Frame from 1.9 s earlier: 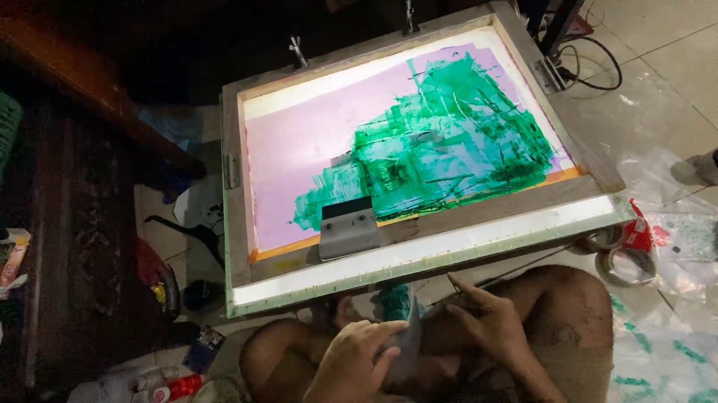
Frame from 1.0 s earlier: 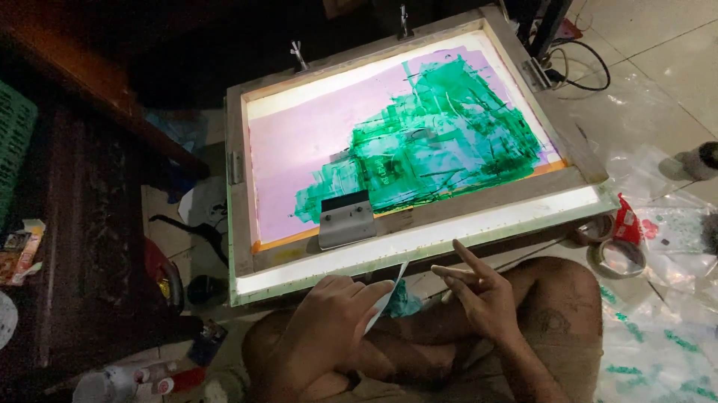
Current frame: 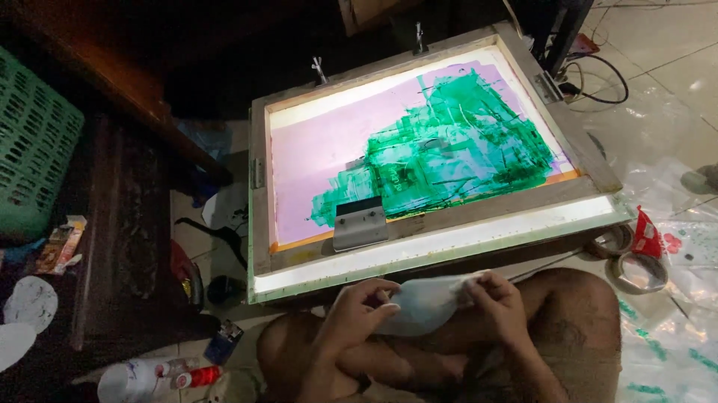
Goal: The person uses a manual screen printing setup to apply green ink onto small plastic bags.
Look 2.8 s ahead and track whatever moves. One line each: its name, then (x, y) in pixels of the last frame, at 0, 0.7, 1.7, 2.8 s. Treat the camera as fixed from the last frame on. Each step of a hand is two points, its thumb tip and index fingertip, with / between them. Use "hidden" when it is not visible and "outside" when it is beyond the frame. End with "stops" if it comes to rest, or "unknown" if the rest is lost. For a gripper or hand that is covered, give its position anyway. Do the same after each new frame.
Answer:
small translucent plastic bag: (426, 305) (449, 275) (410, 298) (435, 274)
left hand: (393, 313)/(398, 293) (425, 306)/(431, 290) (374, 270)/(373, 265) (372, 262)/(364, 246)
right hand: (470, 292)/(467, 288) (483, 276)/(471, 272) (416, 316)/(386, 322) (467, 268)/(455, 278)

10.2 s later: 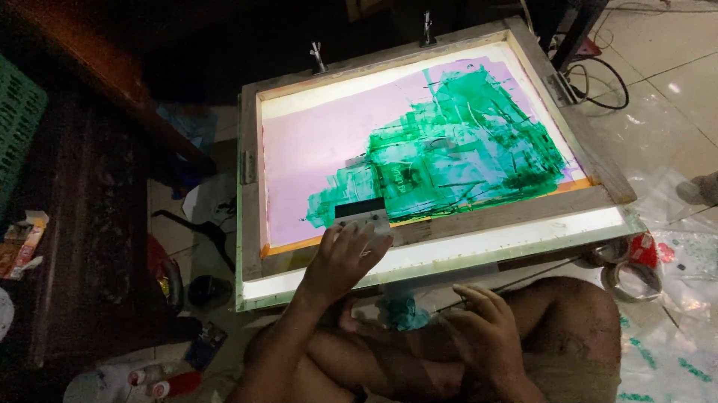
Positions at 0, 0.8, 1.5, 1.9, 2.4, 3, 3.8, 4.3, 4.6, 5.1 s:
small translucent plastic bag: (442, 270) (425, 218) (416, 211) (404, 214) (405, 215) (405, 216) (406, 216) (405, 215) (405, 196) (402, 186)
metal squeegee with dark blade: (362, 223) (359, 175) (357, 172) (355, 176) (356, 176) (356, 177) (357, 176) (358, 180) (358, 157) (356, 146)
wooden screen printing frame: (413, 141) (420, 121) (418, 118) (419, 119) (418, 119) (418, 120) (420, 120) (420, 120) (417, 106) (427, 40)
left hand: (368, 245)/(387, 231) (345, 195)/(377, 184) (331, 196)/(382, 170) (334, 199)/(377, 174) (333, 199)/(377, 177) (334, 198)/(374, 180) (336, 200)/(371, 182) (339, 202)/(377, 182) (325, 188)/(365, 152) (287, 107)/outside
right hand: (448, 327)/(448, 316) (425, 249)/(430, 223) (440, 218)/(443, 198) (426, 208)/(436, 187) (421, 203)/(439, 185) (420, 203)/(440, 179) (421, 203)/(441, 178) (430, 202)/(445, 181) (434, 199)/(443, 180) (437, 203)/(448, 177)

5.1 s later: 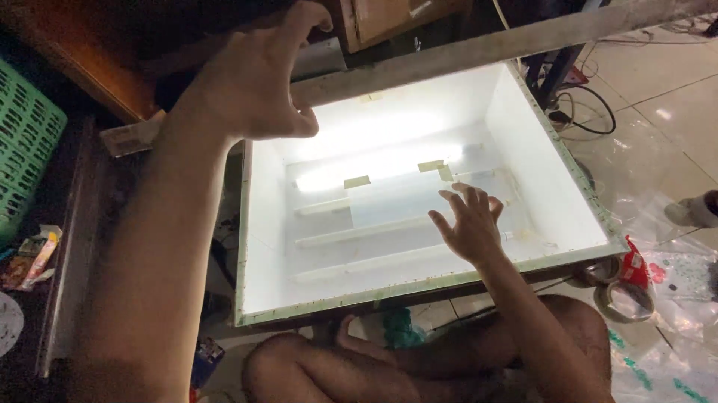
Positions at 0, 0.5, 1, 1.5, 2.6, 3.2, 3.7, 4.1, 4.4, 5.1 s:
metal squeegee with dark blade: (354, 158) (352, 148) (350, 138) (361, 235) (352, 207) (387, 206) (358, 204) (380, 211) (402, 166) (395, 161)
wooden screen printing frame: (421, 65) (393, 59) (419, 110) (412, 168) (397, 164) stops
left hand: (293, 122)/(317, 23) (298, 105)/outside (320, 179)/(344, 125) (363, 262)/(377, 248) (348, 231)/(351, 218) (408, 288)/(397, 287) (402, 290)/(398, 286) (403, 291)/(395, 284) (410, 292)/(395, 266) (410, 289)/(396, 263)
right hand: (433, 216)/(444, 192) (431, 217)/(442, 195) (480, 224)/(484, 219) (474, 291)/(478, 287) (388, 291)/(384, 274) (395, 226)/(403, 201) (373, 208)/(368, 202) (393, 215)/(393, 206) (415, 176)/(413, 160) (409, 167)/(405, 159)

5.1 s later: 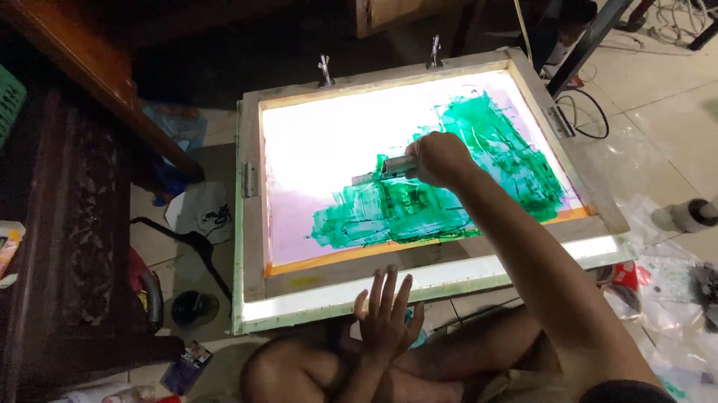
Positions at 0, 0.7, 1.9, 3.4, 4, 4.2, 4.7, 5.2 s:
metal squeegee with dark blade: (404, 167) (402, 170) (424, 227) (421, 222) (445, 237) (455, 222) (462, 240) (459, 233)
left hand: (421, 304)/(408, 277) (420, 301)/(407, 275) (418, 307)/(407, 283) (413, 310)/(405, 285) (416, 322)/(406, 298) (416, 322)/(408, 300) (436, 328)/(439, 313) (450, 275)/(464, 242)
right hand: (419, 174)/(415, 165) (415, 174)/(414, 169) (438, 237)/(442, 231) (433, 223)/(443, 222) (467, 239)/(445, 230) (474, 227)/(455, 217) (492, 281)/(476, 253) (478, 267)/(494, 250)

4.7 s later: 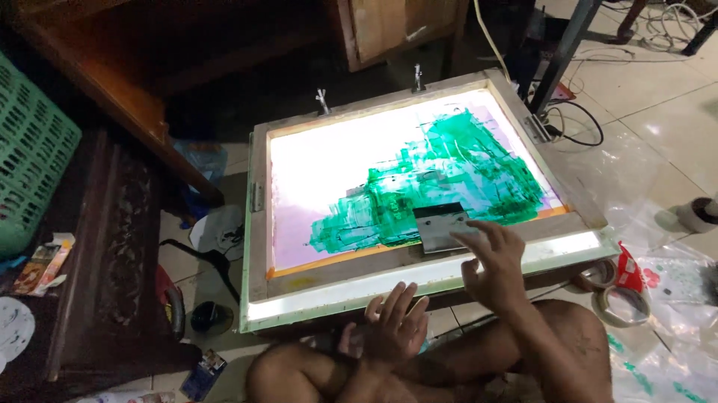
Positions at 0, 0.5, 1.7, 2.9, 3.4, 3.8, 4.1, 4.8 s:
metal squeegee with dark blade: (443, 227) (442, 222) (445, 207) (524, 272) (487, 270) (469, 256) (461, 252) (456, 261)
wooden screen printing frame: (403, 179) (403, 179) (403, 179) (409, 112) (364, 42) (346, 17) outside (341, 5)
left hand: (424, 311)/(423, 293) (437, 262)/(444, 229) (370, 272)/(369, 268) (317, 149)/(322, 149) (283, 23)/(291, 10) outside outside outside
right hand: (472, 263)/(453, 236) (459, 252)/(470, 233) (469, 212)/(465, 210) (540, 297)/(525, 283) (501, 293)/(490, 278) (483, 278)/(474, 266) (475, 269)/(468, 259) (472, 276)/(463, 265)

